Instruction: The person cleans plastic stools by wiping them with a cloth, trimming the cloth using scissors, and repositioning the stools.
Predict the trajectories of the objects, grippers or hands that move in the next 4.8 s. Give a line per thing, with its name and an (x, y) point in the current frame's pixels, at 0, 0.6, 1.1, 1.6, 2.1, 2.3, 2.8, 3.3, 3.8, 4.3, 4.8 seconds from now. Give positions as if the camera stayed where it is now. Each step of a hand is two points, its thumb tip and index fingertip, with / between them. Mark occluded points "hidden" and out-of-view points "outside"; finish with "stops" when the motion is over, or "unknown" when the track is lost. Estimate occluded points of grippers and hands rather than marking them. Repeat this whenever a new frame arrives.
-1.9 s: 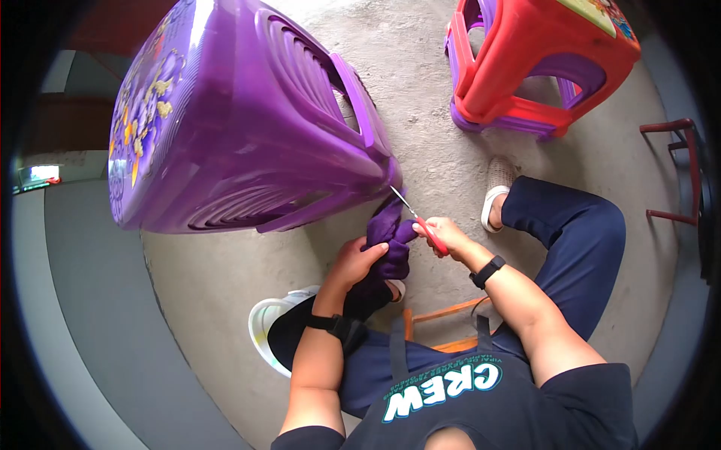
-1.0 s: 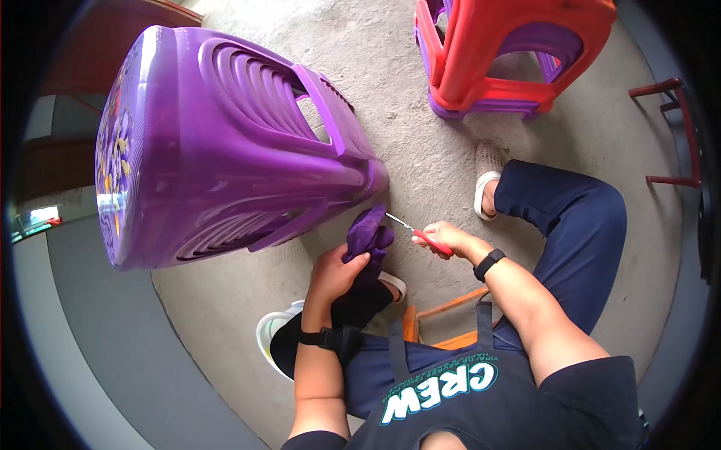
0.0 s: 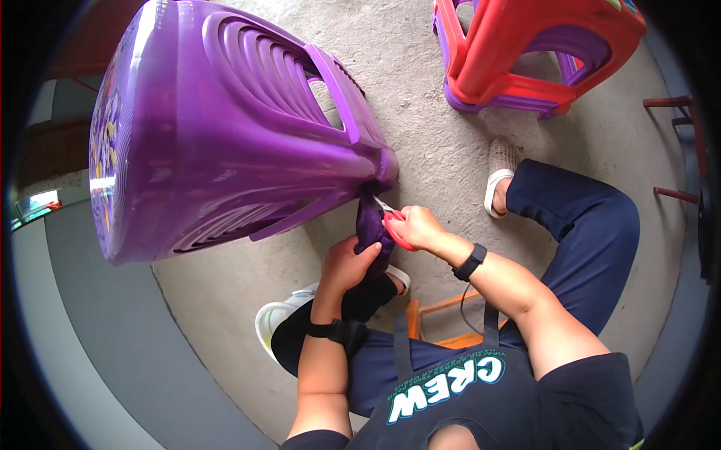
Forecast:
purple cloth: (371, 227) (370, 232) (376, 228) (391, 219) (375, 225) (367, 228) (373, 232) (396, 239) (383, 230) (386, 220) (377, 215)
red-handled scissors: (390, 216) (390, 216) (395, 215) (407, 210) (391, 226) (381, 227) (400, 201) (414, 222) (400, 218) (407, 236) (397, 243)
left hand: (377, 246)/(368, 242) (376, 254)/(369, 247) (383, 250)/(369, 250) (394, 251)/(382, 251) (382, 259)/(368, 259) (377, 259)/(364, 260) (384, 260)/(370, 261) (398, 259)/(389, 258) (393, 255)/(380, 260) (399, 250)/(386, 252) (387, 252)/(372, 254)
right hand: (389, 221)/(402, 225) (392, 224)/(397, 213) (385, 213)/(399, 231) (396, 206)/(408, 223) (380, 221)/(388, 240) (374, 223)/(384, 242) (395, 205)/(416, 211) (408, 223)/(426, 227) (390, 214)/(405, 227) (391, 224)/(387, 234) (381, 229)/(371, 228)

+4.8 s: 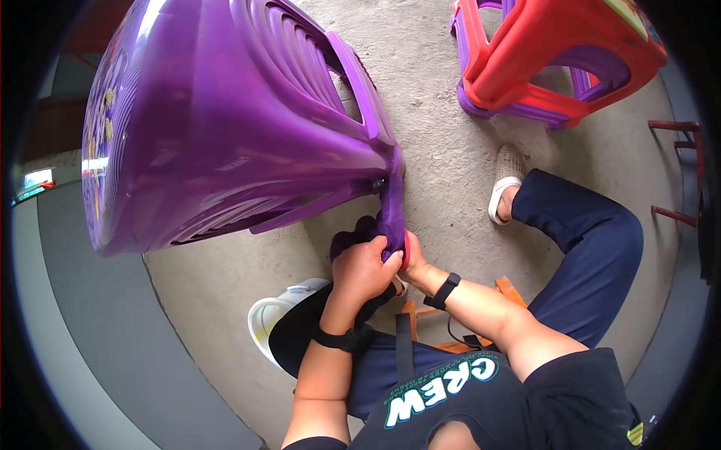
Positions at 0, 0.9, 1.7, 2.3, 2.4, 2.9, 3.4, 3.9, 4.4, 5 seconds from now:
purple cloth: (391, 216) (403, 204) (413, 203) (409, 202) (415, 199) (412, 207) (419, 209) (413, 204) (421, 209) (390, 197)
red-handled scissors: (406, 244) (421, 190) (425, 196) (414, 195) (425, 192) (426, 176) (432, 191) (423, 178) (442, 185) (446, 174)
left hand: (399, 255)/(382, 255) (412, 233)/(400, 231) (426, 237)/(408, 239) (425, 231)/(409, 233) (425, 231)/(408, 233) (426, 238)/(408, 239) (431, 243)/(412, 245) (428, 241)/(408, 243) (425, 235)/(411, 238) (376, 203)/(372, 196)
right hand: (389, 229)/(379, 227) (408, 184)/(426, 204) (414, 185)/(412, 206) (407, 187)/(412, 205) (413, 186)/(413, 206) (429, 181)/(441, 173) (435, 200)/(447, 191) (415, 180)/(435, 185) (434, 192)/(454, 196) (436, 178)/(449, 182)

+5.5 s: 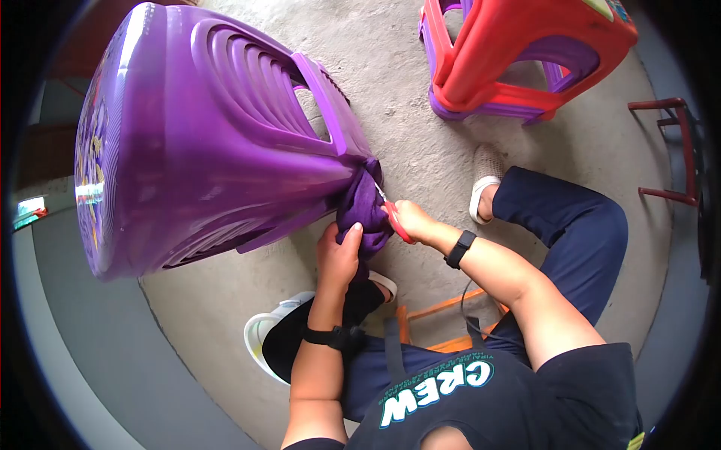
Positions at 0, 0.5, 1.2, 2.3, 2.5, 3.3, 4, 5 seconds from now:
purple cloth: (363, 208) (370, 213) (370, 212) (355, 222) (353, 217) (357, 210) (344, 186) (355, 170)
red-handled scissors: (389, 209) (391, 232) (399, 188) (388, 220) (378, 237) (374, 205) (368, 168) (322, 77)
left hand: (357, 225)/(352, 222) (371, 241)/(362, 239) (375, 234)/(370, 232) (351, 239)/(341, 228) (345, 237)/(335, 225) (352, 235)/(343, 219) (334, 203)/(335, 185) (355, 192)/(348, 174)
right hand: (381, 209)/(389, 221) (386, 230)/(390, 238) (398, 193)/(410, 189) (380, 218)/(380, 237) (368, 215)/(356, 221) (350, 236)/(344, 216) (338, 158)/(328, 177) (320, 91)/(338, 82)

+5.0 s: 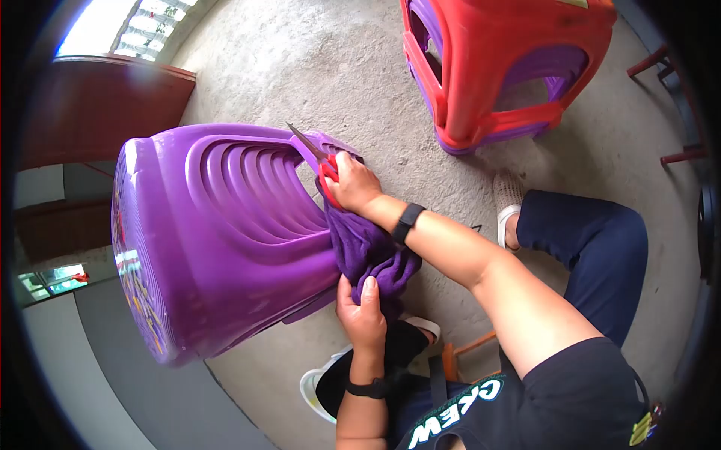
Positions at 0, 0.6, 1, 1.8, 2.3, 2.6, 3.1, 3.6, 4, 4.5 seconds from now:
purple cloth: (370, 250) (376, 233) (413, 268) (378, 225) (407, 255) (411, 266) (413, 269) (405, 273) (393, 266) (362, 238)
red-handled scissors: (322, 161) (338, 149) (378, 201) (319, 125) (376, 202) (383, 212) (390, 218) (382, 202) (358, 173) (289, 122)
left hand: (369, 278)/(361, 260) (387, 266)/(375, 254) (406, 271)/(398, 261) (394, 268)/(364, 249) (405, 273)/(384, 255) (409, 280)/(389, 263) (407, 289)/(389, 272) (401, 297)/(383, 280) (394, 307)/(373, 287) (379, 303)/(360, 285)
right hand: (324, 176)/(339, 161) (331, 155)/(336, 162) (372, 205)/(382, 202) (315, 131)/(327, 135) (371, 203)/(380, 198) (379, 215)/(388, 208) (387, 223)/(391, 210) (375, 209)/(384, 201) (347, 183)/(358, 174) (283, 131)/(300, 129)

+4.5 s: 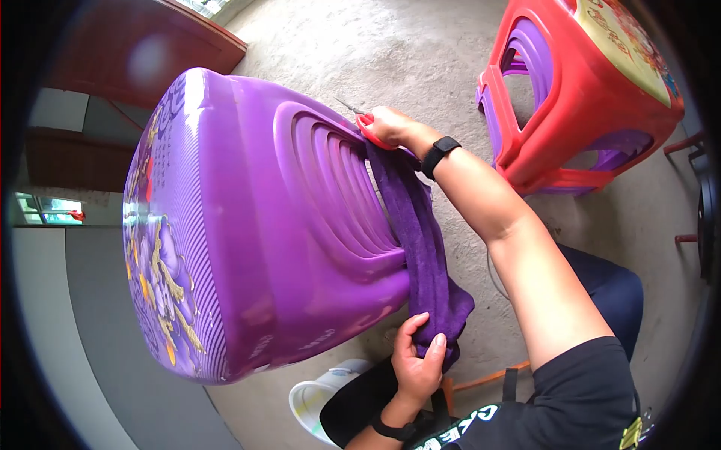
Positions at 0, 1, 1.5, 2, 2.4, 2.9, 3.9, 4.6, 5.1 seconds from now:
purple cloth: (428, 264) (445, 360) outside outside (176, 375) (176, 376) (190, 379) (185, 392) (143, 438)
red-handled scissors: (364, 119) (470, 320) outside (543, 416) (364, 234) (339, 174) (304, 162) (272, 114) hidden
purple plastic stool with floral seat: (268, 225) (268, 225) (268, 225) (268, 225) (265, 227) (264, 217) (260, 239) (250, 232) (162, 235)
left hand: (441, 337)/(424, 315) (444, 356)/(404, 331) outside unknown
right hand: (356, 127)/(372, 129) (454, 334)/(460, 325) outside (495, 448)/(505, 412) (324, 284)/(348, 240) (295, 211)/(325, 183) (266, 203)/(304, 176) (229, 138)/(250, 155) unknown

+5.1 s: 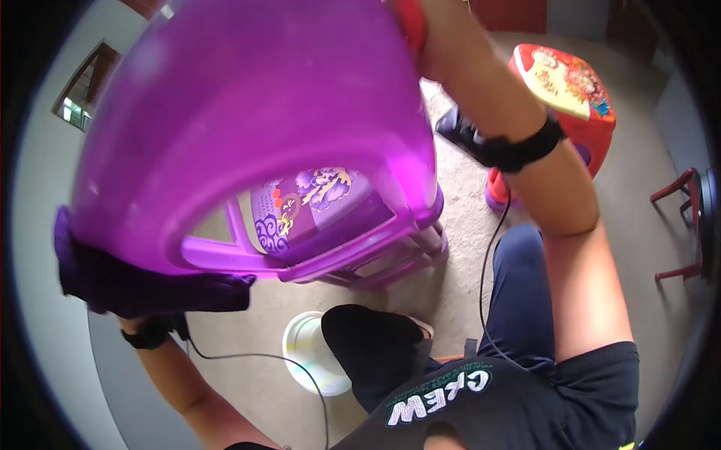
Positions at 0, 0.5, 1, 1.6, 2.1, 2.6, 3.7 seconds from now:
purple cloth: (135, 283) (135, 332) (547, 58) (532, 81) (460, 278) (438, 366) (410, 328)
red-handled scissors: (410, 22) hidden hidden (629, 82) (609, 221) (450, 326) (451, 312)
purple plastic stool with floral seat: (265, 129) (575, 6) (626, 43) (563, 103) (554, 122) stops
left hand: (165, 253)/(167, 236) (155, 245)/(160, 198) outside (498, 31)/(505, 41) (423, 234)/(450, 236) (395, 350)/(432, 347) (402, 357)/(389, 309)

